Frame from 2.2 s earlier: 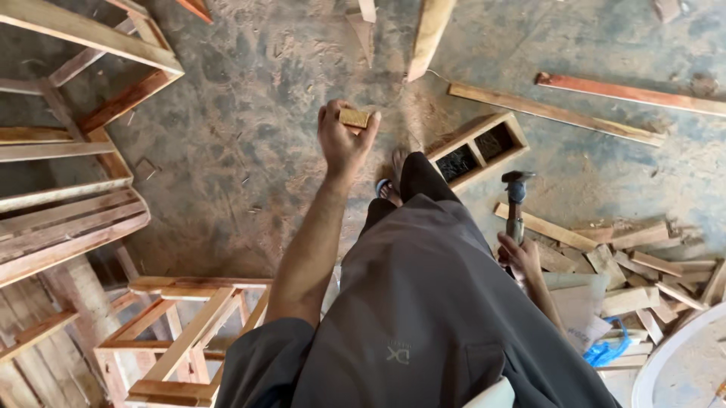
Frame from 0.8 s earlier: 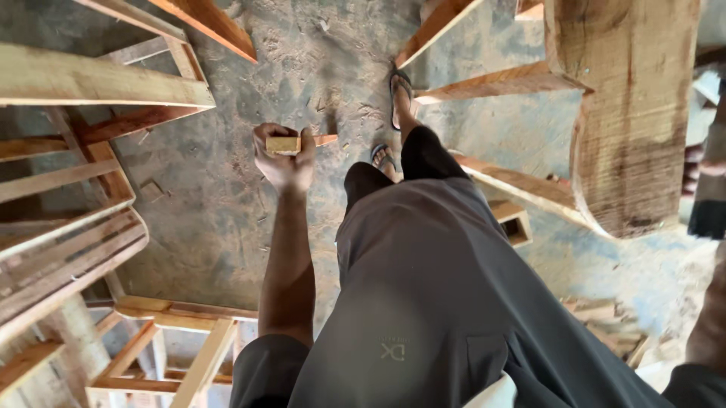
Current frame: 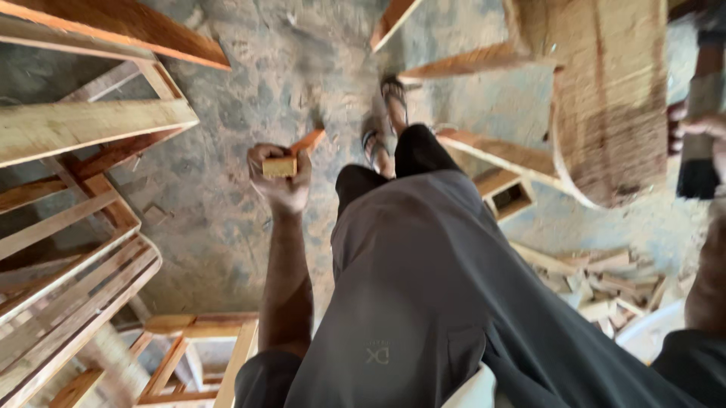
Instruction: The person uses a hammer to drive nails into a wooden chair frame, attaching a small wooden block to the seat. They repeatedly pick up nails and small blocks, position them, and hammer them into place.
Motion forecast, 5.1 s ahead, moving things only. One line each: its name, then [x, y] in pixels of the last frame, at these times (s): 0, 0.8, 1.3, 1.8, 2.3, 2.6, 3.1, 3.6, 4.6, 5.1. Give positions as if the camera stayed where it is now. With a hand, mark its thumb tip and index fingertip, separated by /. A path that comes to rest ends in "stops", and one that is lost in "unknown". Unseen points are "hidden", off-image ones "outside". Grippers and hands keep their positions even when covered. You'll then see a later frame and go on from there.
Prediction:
hammer with taped handle: [703, 113] [656, 107] [634, 106] [648, 107] [670, 101] [676, 98] [672, 97] [680, 98] [678, 97] [668, 110]
orange-brown wooden slat: [293, 156] [369, 156] [532, 142] [530, 117] [504, 102] [468, 97] [464, 94] [463, 91] [464, 87] [513, 96]
left hand: [296, 152]/[278, 157] [364, 157]/[345, 144] [485, 146]/[476, 123] [507, 129]/[510, 92] [518, 135]/[516, 93] [520, 135]/[516, 92] [529, 125]/[518, 91] [538, 137]/[536, 89] [536, 132]/[538, 86] [502, 132]/[495, 103]
right hand: [660, 120]/[652, 124] [639, 115]/[622, 122] [614, 120]/[612, 112] [619, 131]/[618, 124] [651, 137]/[649, 132] [659, 139]/[655, 129] [654, 139]/[650, 130] [661, 136]/[657, 131] [661, 137]/[658, 133] [653, 147]/[650, 142]

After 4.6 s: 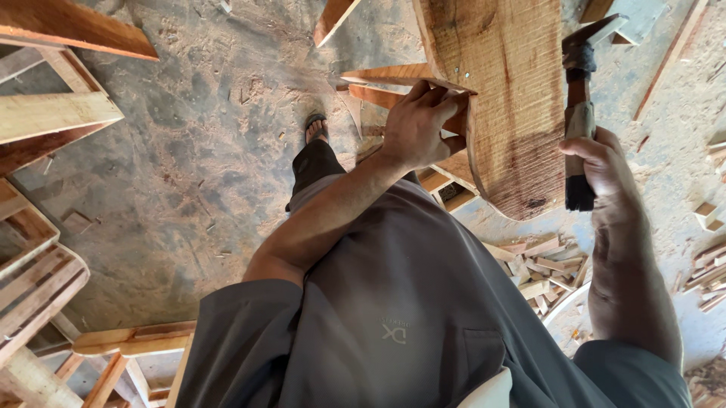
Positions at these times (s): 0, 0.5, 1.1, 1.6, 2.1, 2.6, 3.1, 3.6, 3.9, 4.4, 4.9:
hammer with taped handle: [579, 109] [574, 118] [610, 232] [466, 315] [389, 288] [424, 269] [475, 209] [487, 231] [464, 211] [483, 223] hidden
orange-brown wooden slat: [391, 100] [435, 111] [453, 124] stops
small dark nail: hidden hidden hidden hidden hidden [492, 120] [482, 123] [479, 132] [486, 132] [486, 132] hidden
left hand: [464, 139]/[463, 96] [433, 139]/[425, 111] [316, 155]/[325, 150] [475, 102]/[472, 96] [486, 121]/[486, 117] [487, 128]/[484, 121] [480, 135]/[475, 127] [475, 139]/[473, 132] [513, 87]/[522, 92] [522, 80]/[538, 88] [521, 84]/[520, 91]
right hand: [565, 145]/[564, 140] [562, 151]/[561, 146] [585, 231]/[588, 210] [425, 305]/[433, 293] [364, 285]/[365, 281] [402, 280]/[387, 266] [467, 227]/[436, 232] [469, 248]/[439, 248] [449, 252]/[428, 252] [462, 283]/[440, 274] [467, 283]/[459, 277]

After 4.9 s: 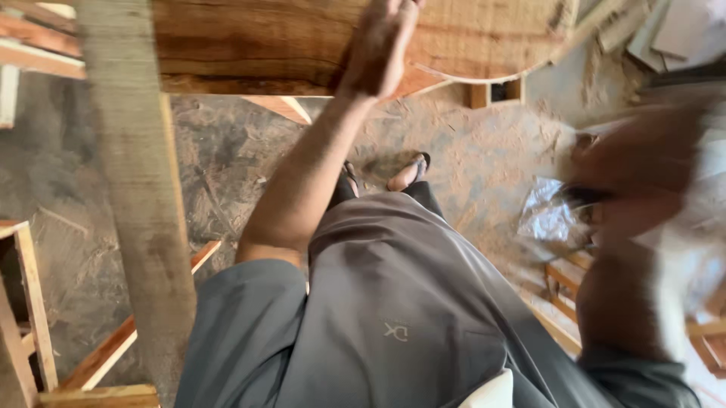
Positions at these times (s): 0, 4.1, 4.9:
hammer with taped handle: hidden [522, 157] [610, 137]
right hand: [574, 148]/[567, 144] [517, 156]/[514, 162] [603, 156]/[602, 158]

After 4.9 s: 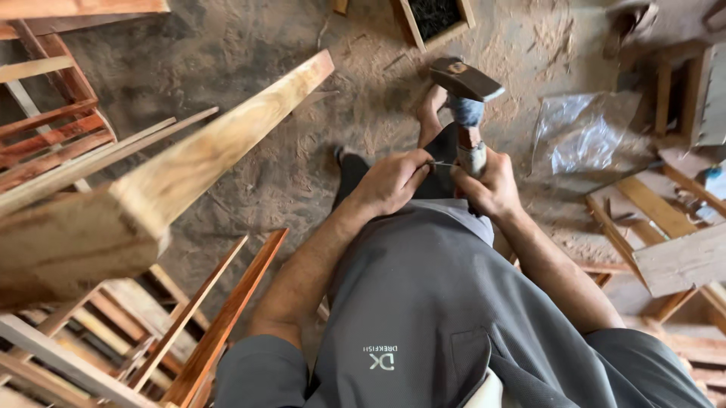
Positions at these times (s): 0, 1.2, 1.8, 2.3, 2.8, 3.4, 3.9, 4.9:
hammer with taped handle: [470, 136] [300, 221] [245, 250] [221, 260] [281, 271] [242, 291] [275, 286] [154, 331]
small dark nail: [442, 163] [293, 262] [228, 278] [188, 295] [98, 205] hidden hidden [115, 212]
left hand: [424, 170]/[426, 166] [280, 273]/[288, 265] [209, 263]/[213, 259] [180, 302]/[188, 291] [120, 196]/[119, 190] [107, 197]/[99, 194] [116, 195]/[113, 190] [140, 206]/[134, 200]
right hand: [456, 169]/[461, 167] [312, 258]/[313, 253] [245, 281]/[250, 272] [219, 289]/[225, 280] [270, 292]/[280, 282] [238, 314]/[243, 304] [264, 301]/[268, 285] [149, 358]/[181, 334]

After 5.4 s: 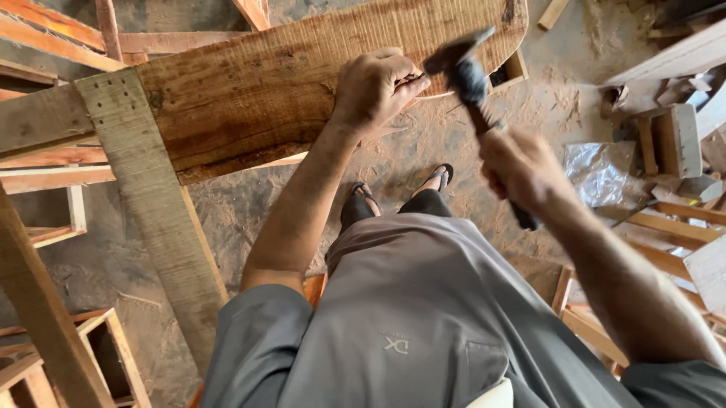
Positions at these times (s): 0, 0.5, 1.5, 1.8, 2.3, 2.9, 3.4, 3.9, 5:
hammer with taped handle: [482, 117] [498, 116] [628, 164] [495, 112] [503, 168] [592, 134] [551, 181] [571, 190] [587, 97]
pale wooden slat: [427, 55] [427, 55] [427, 55] [427, 55] [427, 55] [427, 55] [427, 55] hidden [512, 92]
left hand: [426, 81]/[412, 83] [370, 44]/[393, 50] [366, 34]/[380, 51] [366, 33]/[379, 45] [331, 53]/[340, 34] [487, 138]/[495, 140] [444, 89]/[425, 90] unknown
right hand: [511, 143]/[506, 165] [539, 135]/[518, 160] [661, 141]/[590, 164] [500, 147]/[490, 170] [517, 179]/[517, 208] [593, 139]/[594, 158] [553, 183]/[559, 198] [572, 193]/[575, 202] [591, 110]/[599, 120]

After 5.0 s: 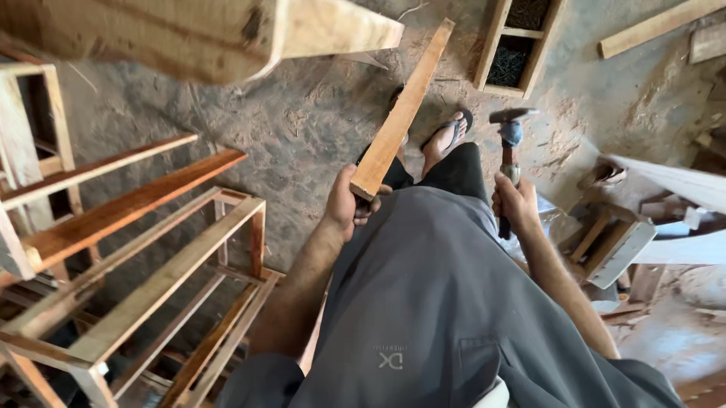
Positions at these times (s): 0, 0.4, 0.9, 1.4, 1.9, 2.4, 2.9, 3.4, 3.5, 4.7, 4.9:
hammer with taped handle: [509, 162] [501, 164] [459, 171] outside outside outside outside outside outside [435, 119] [427, 100]
pale wooden slat: [402, 110] [370, 117] [297, 132] [179, 166] [203, 154] [230, 151] [223, 145] [190, 150] [173, 150] [253, 99] [249, 98]
left hand: [353, 166]/[385, 192] [364, 166]/[357, 138] [306, 148]/[299, 132] [210, 178]/[200, 178] [240, 168]/[233, 177] [263, 164]/[256, 171] [264, 157]/[253, 166] [246, 169]/[228, 157] [234, 167]/[212, 152] [293, 105]/[257, 81] [286, 98]/[250, 78]
right hand: [500, 177]/[500, 191] [489, 178]/[488, 192] [438, 189]/[443, 192] outside outside outside outside outside outside [413, 156]/[421, 141] [408, 144]/[415, 126]

